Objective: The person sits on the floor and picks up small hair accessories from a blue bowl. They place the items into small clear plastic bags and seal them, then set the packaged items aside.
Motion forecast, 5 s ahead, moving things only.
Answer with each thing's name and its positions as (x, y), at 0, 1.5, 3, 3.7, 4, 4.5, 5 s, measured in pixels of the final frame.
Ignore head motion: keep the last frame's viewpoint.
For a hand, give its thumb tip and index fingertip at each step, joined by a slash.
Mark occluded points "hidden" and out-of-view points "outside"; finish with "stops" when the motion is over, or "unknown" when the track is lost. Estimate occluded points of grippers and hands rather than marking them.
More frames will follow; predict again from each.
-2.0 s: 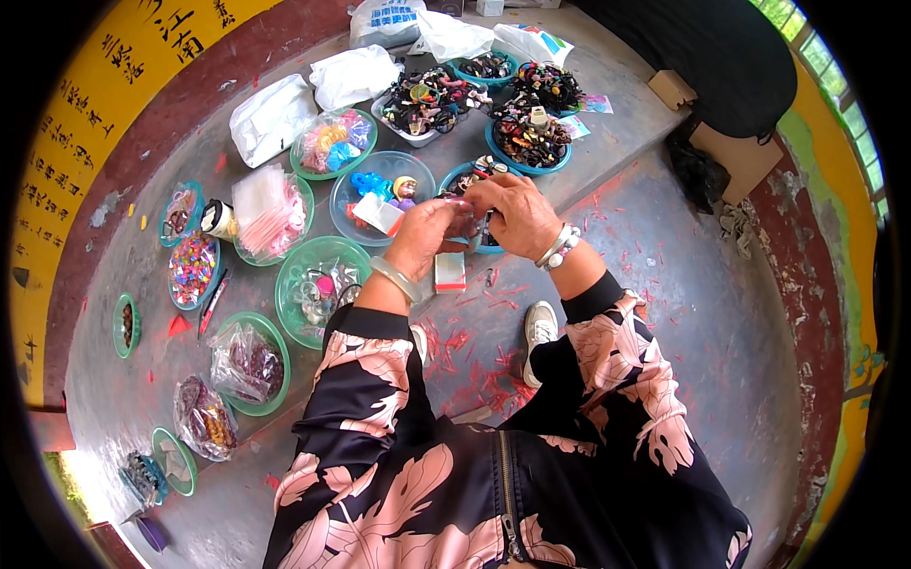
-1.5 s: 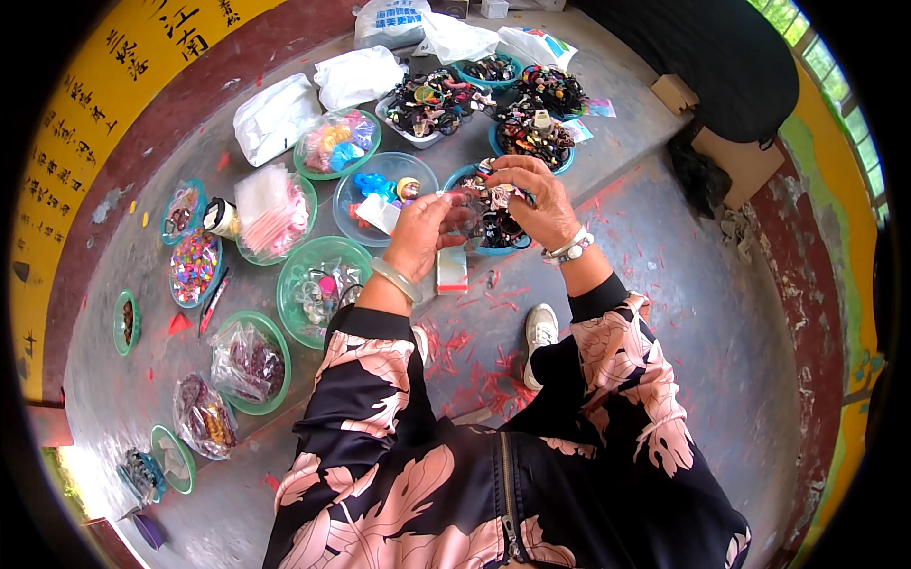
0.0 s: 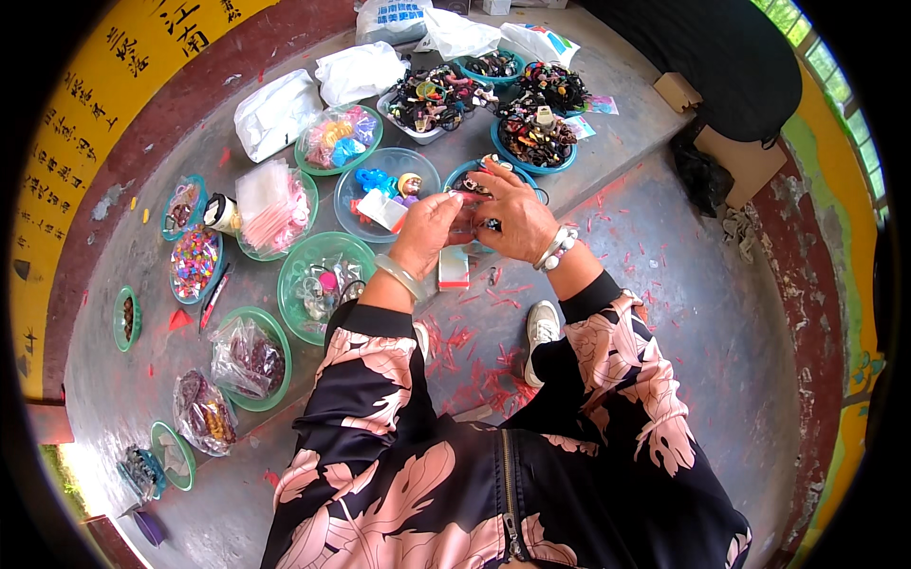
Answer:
small clear plastic bag with hair accessory: (464, 213) (476, 200) (494, 213) stops
left hand: (459, 194)/(477, 198) (459, 197)/(474, 193) (483, 215)/(485, 217) (477, 214)/(483, 211) (478, 212)/(486, 209) (475, 209)/(487, 208) (471, 206)/(484, 204)
right hand: (487, 226)/(479, 217) (487, 203)/(491, 190) (513, 202)/(509, 199) (508, 204)/(504, 199) (503, 209)/(502, 208) (510, 207)/(506, 208) (516, 204)/(513, 207)

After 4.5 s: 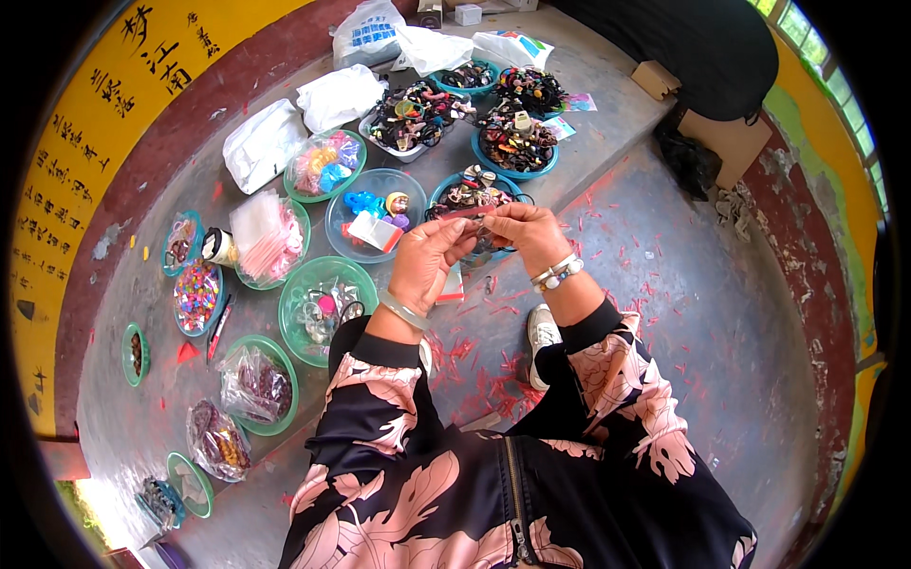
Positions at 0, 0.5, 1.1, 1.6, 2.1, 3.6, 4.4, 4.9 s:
small clear plastic bag with hair accessory: (477, 229) (476, 225) (477, 230) (473, 237) (474, 244) stops
left hand: (456, 223)/(467, 220) (451, 220)/(465, 217) (457, 223)/(474, 222) (473, 240)/(480, 234) (475, 250)/(480, 244) (479, 256)/(485, 253) (476, 245)/(484, 244) (479, 252)/(483, 246)
right hand: (489, 217)/(486, 218) (496, 213)/(493, 216) (500, 211)/(496, 203) (484, 237)/(483, 234) (484, 248)/(485, 246) (486, 254)/(488, 250) (491, 241)/(488, 233) (489, 243)/(489, 241)

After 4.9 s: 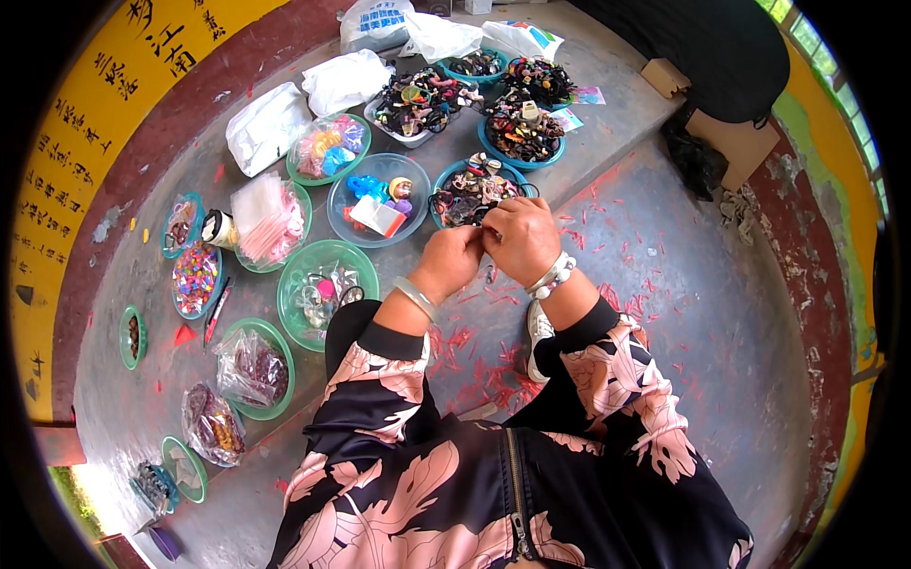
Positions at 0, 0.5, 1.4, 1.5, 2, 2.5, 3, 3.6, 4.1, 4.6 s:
left hand: (482, 239)/(486, 234) (480, 228)/(492, 227) (470, 221)/(483, 225) (470, 222)/(483, 226) (467, 223)/(481, 227) (464, 215)/(482, 215) (475, 221)/(487, 217) (465, 221)/(486, 216) (475, 222)/(482, 220) (473, 218)/(481, 219)
right hand: (493, 231)/(493, 228) (513, 213)/(509, 211) (634, 224)/(627, 210) (631, 214)/(623, 202) (645, 179)/(623, 180) (530, 215)/(528, 203) (502, 225)/(499, 217) (507, 226)/(497, 219) (504, 228)/(494, 224) (506, 223)/(497, 212)

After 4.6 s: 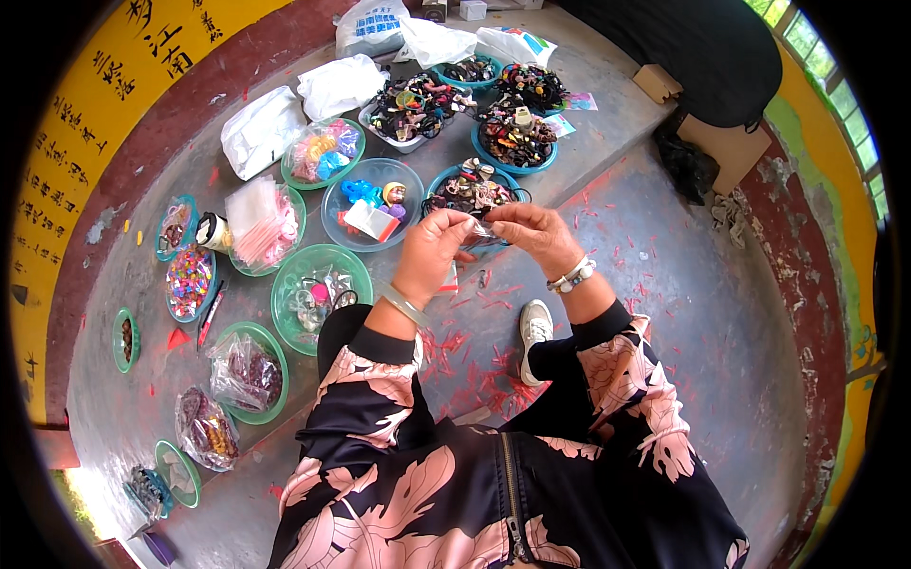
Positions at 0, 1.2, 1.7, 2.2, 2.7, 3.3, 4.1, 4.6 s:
small clear plastic bag with hair accessory: (481, 232) (486, 235) (487, 252) (468, 280) (274, 316) (326, 310) hidden hidden
left hand: (467, 222)/(475, 222) (475, 228)/(478, 232) (484, 241)/(487, 243) (454, 271)/(459, 273) (256, 312)/(260, 308) (319, 317)/(320, 315) (329, 200)/(344, 194) (355, 212)/(356, 212)
right hand: (499, 226)/(491, 216) (501, 228)/(499, 225) (495, 247)/(498, 240) (486, 265)/(488, 264) (508, 249)/(508, 248) (480, 255)/(482, 256) (557, 180)/(550, 202) (544, 184)/(538, 207)

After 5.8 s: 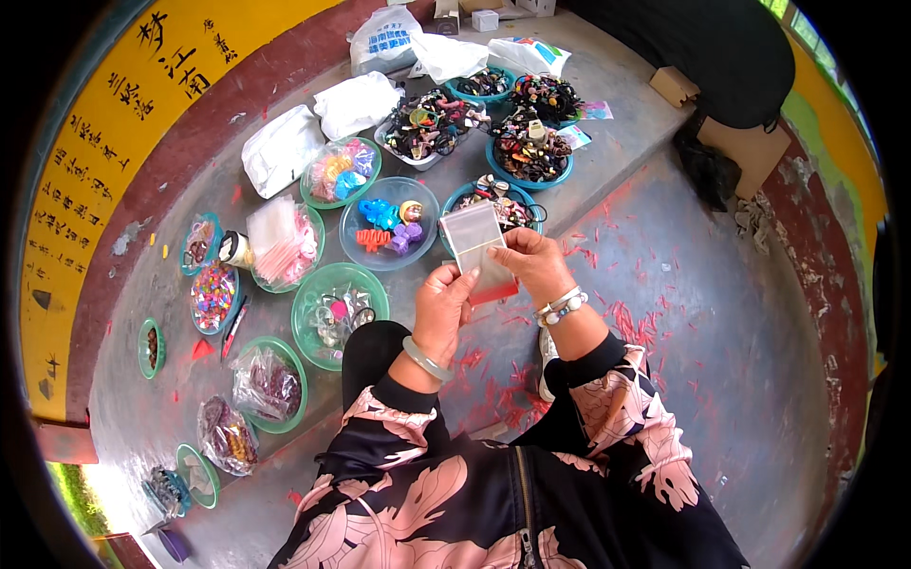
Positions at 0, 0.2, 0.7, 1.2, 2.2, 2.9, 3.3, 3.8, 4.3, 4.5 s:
stack of clear bags with red strips: (480, 253) (474, 258) (478, 272) (478, 273) (493, 278) (498, 283) (439, 229) (370, 245) (380, 245) (380, 245)
small clear plastic bag with red strip: hidden hidden hidden hidden hidden (514, 250) (526, 230) (495, 239) stops
left hand: (474, 267)/(475, 273) (463, 259)/(469, 256) (466, 264)/(476, 255) (468, 264)/(478, 256) (497, 278)/(499, 269) (496, 287)/(502, 275) (428, 234)/(431, 218) (371, 242)/(367, 245) (435, 213)/(447, 221) (473, 246)/(482, 246)
right hand: (492, 248)/(495, 244) (488, 249)/(490, 248) (491, 243)/(497, 240) (500, 239)/(504, 238) (514, 226)/(516, 225) (553, 207)/(550, 211) (578, 198)/(574, 203) (550, 207)/(546, 212) stops

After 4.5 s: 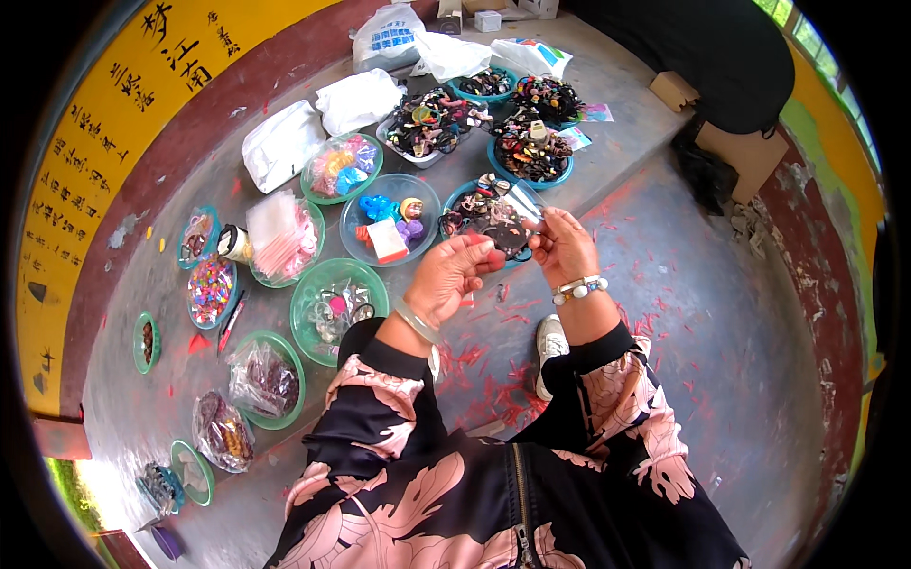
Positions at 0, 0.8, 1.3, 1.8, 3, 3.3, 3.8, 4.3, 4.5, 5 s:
small clear plastic bag with red strip: (501, 232) (490, 277) (494, 260) (488, 237) (482, 231) (482, 234) (489, 243) (490, 255) (495, 261) (491, 262)
left hand: (481, 242)/(488, 242) (475, 260)/(475, 257) (478, 253)/(476, 254) (478, 247)/(485, 248) (485, 252)/(481, 252) (485, 252)/(482, 251) (491, 262)/(484, 265) (491, 264)/(488, 263) (497, 268)/(498, 264) (487, 267)/(489, 265)
right hand: (553, 207)/(547, 212) (508, 269)/(503, 253) (508, 259)/(504, 260) (506, 250)/(503, 251) (498, 256)/(498, 256) (501, 253)/(501, 247) (500, 252)/(498, 241) (502, 261)/(500, 255) (505, 261)/(502, 256) (510, 252)/(509, 246)

